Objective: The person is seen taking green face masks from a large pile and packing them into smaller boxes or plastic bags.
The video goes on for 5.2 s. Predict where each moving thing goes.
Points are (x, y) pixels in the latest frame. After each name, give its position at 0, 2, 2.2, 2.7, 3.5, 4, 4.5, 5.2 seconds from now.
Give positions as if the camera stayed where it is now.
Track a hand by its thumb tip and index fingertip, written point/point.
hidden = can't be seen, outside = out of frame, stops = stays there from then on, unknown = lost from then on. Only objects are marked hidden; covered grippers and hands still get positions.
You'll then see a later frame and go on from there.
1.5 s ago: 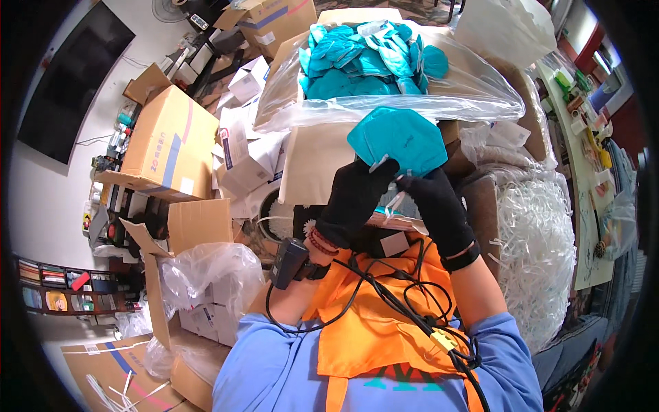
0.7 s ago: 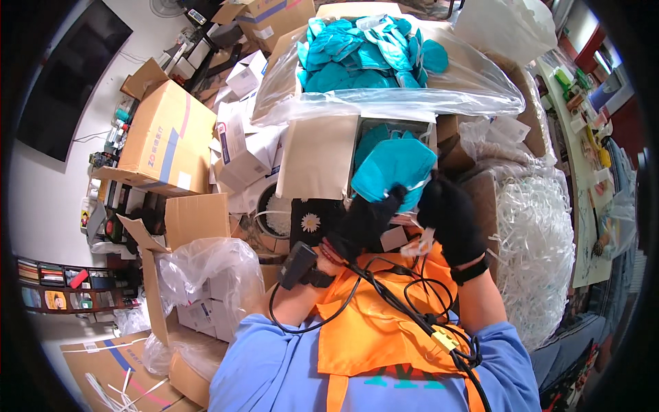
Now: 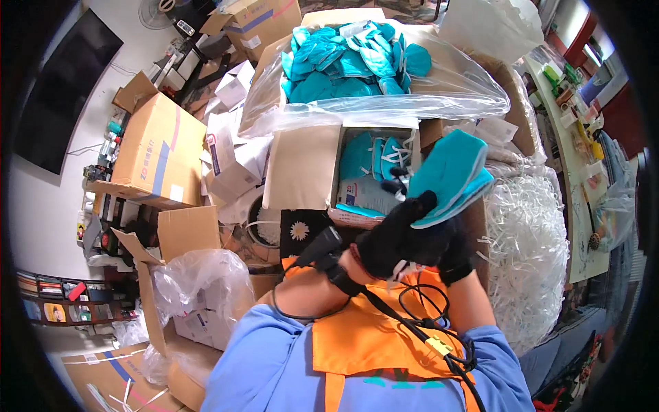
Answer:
bunch of white elastic mask straps: (404, 269) (455, 215) (432, 199) (441, 189) (440, 190) (437, 189) (440, 195) (442, 206)
left hand: (420, 196)/(443, 220) (372, 53)/(381, 67) (423, 155)/(438, 148) (414, 230)/(429, 210) (419, 208)/(430, 196) (426, 211)/(433, 199) (438, 209)/(440, 216) (421, 249)/(428, 244)
right hand: (446, 196)/(435, 185) (471, 180)/(464, 172) (469, 161)/(459, 157) (476, 161)/(470, 139) (477, 162)/(469, 143) (469, 164)/(460, 146) (474, 158)/(463, 146) (469, 170)/(466, 153)

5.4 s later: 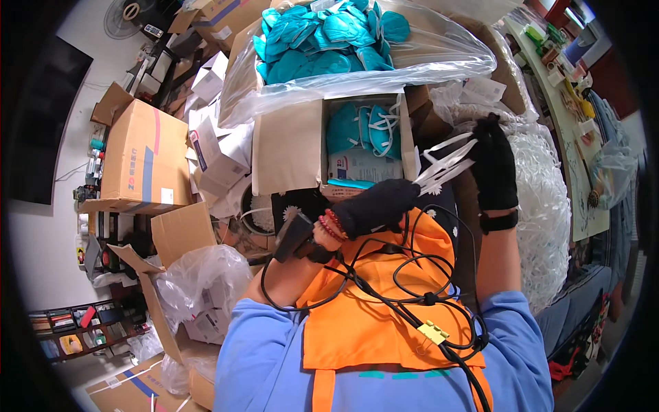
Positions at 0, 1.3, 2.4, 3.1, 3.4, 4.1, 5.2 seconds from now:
bunch of white elastic mask straps: (445, 165) (426, 316) hidden hidden hidden hidden hidden
stack of teal face masks: (368, 129) (368, 129) (368, 129) (368, 129) (371, 132) (368, 128) (389, 111)
left hand: (404, 214)/(412, 201) (393, 297)/(393, 291) (292, 132)/(286, 125) (359, 129)/(365, 117) (354, 136)/(357, 128) (368, 153)/(370, 138) (356, 106)/(352, 95)
right hand: (480, 141)/(481, 119) (441, 279)/(437, 260) (582, 197)/(593, 188) (523, 187)/(531, 177) (444, 174)/(448, 160) (394, 142)/(389, 136) (430, 130)/(427, 130)

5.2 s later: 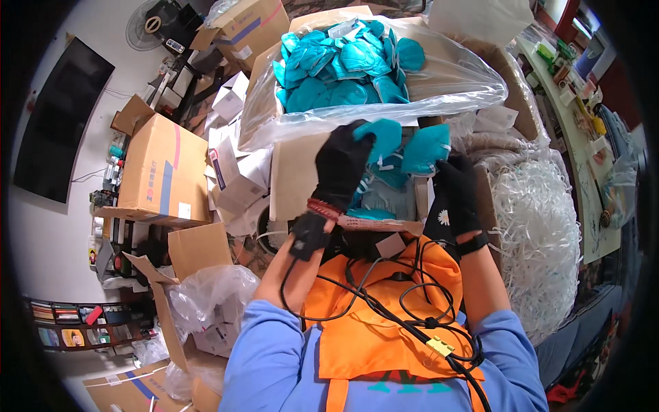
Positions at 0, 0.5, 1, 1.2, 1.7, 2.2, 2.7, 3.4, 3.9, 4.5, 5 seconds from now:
stack of teal face masks: (402, 145) (395, 147) (377, 147) (392, 147) (379, 144) (369, 138) (381, 160) (367, 170) (362, 170) (427, 202) (429, 174)
bunch of white elastic mask straps: hidden (388, 188) (372, 193) (376, 201) (403, 175) (394, 178) (405, 182) (420, 187) (392, 189) (405, 222) (416, 252)
left hand: (370, 139)/(367, 128) (359, 149)/(371, 140) (356, 146)/(361, 141) (372, 146)/(377, 140) (365, 151)/(372, 160) (355, 143)/(363, 156) (392, 188)/(392, 172) (379, 211)/(376, 194) (372, 204)/(370, 184) (426, 226)/(423, 239) (413, 205)/(439, 220)
right hand: (441, 161)/(438, 162) (415, 181)/(413, 176) (438, 162)/(438, 139) (401, 183)/(395, 166) (412, 182)/(407, 189) (446, 169)/(442, 148) (419, 181)/(405, 184) (434, 168)/(429, 166) (389, 202)/(386, 198) (525, 148)/(537, 125) (440, 188)/(428, 186)

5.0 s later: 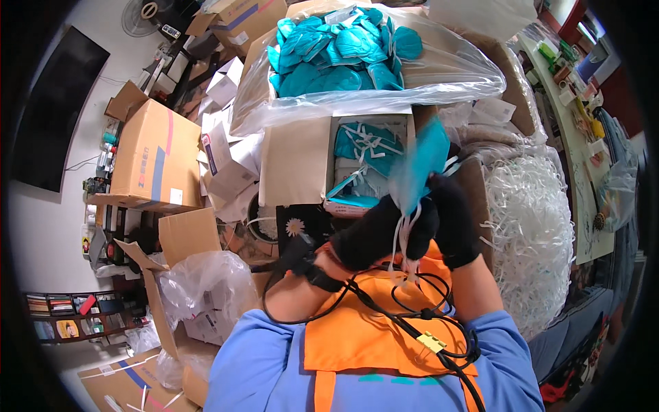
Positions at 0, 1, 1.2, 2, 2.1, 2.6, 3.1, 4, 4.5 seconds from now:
stack of teal face masks: (422, 163) (385, 159) (376, 167) (368, 85) (367, 76) stops
bunch of white elastic mask straps: (406, 242) (379, 243) (407, 208) (432, 194) (430, 183) (434, 182) (436, 187) (444, 182) (446, 186)
left hand: (403, 193)/(430, 211) (383, 197)/(380, 177) (389, 212)/(391, 181) (374, 58)/(390, 70) (410, 120)/(418, 105) (429, 197)/(433, 202) (425, 222)/(429, 212) (427, 212)/(434, 214) (426, 219)/(428, 228)
right hand: (433, 178)/(421, 176) (385, 221)/(376, 208) (405, 212)/(411, 178) (454, 173)/(453, 151) (449, 176)/(449, 148) (456, 163)/(454, 138) (465, 164)/(460, 137) (473, 150)/(464, 139) (466, 162)/(460, 133)

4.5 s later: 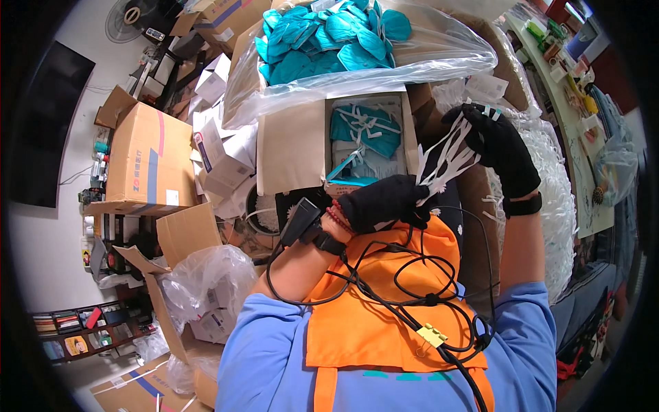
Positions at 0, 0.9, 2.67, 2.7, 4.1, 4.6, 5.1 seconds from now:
bunch of white elastic mask straps: (446, 160) (417, 187) (409, 201) (409, 201) (423, 201) (412, 205) (405, 211)
left hand: (429, 194)/(432, 203) (413, 203)/(419, 190) (398, 202)/(399, 201) (398, 204)/(400, 202) (408, 205)/(411, 198) (394, 211)/(403, 199) (387, 224)/(414, 199)
right hand: (464, 135)/(456, 107) (406, 207)/(397, 171) (419, 201)/(416, 210) (419, 199)/(417, 209) (433, 198)/(430, 180) (400, 218)/(393, 203) (405, 220)/(401, 217)

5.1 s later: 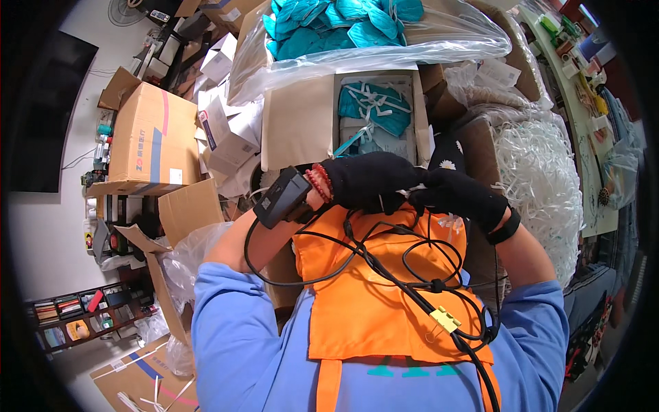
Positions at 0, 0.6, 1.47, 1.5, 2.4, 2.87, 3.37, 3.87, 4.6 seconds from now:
bunch of white elastic mask straps: (414, 191) (424, 187) (431, 186) (432, 185) (473, 291) (444, 305) (456, 299) hidden hidden
left hand: (395, 204)/(423, 179) (408, 202)/(416, 181) (405, 208)/(419, 193) (405, 207)/(419, 192) (434, 282)/(451, 267) (418, 310)/(411, 308) (361, 301)/(358, 296) (255, 177)/(258, 169) (251, 141)/(263, 133)
right hand: (413, 200)/(410, 197) (425, 206)/(420, 199) (429, 198)/(424, 193) (429, 198)/(424, 193) (453, 292)/(433, 274) (462, 251)/(452, 236) (533, 198)/(534, 180) (588, 181)/(593, 167) (572, 163)/(579, 166)

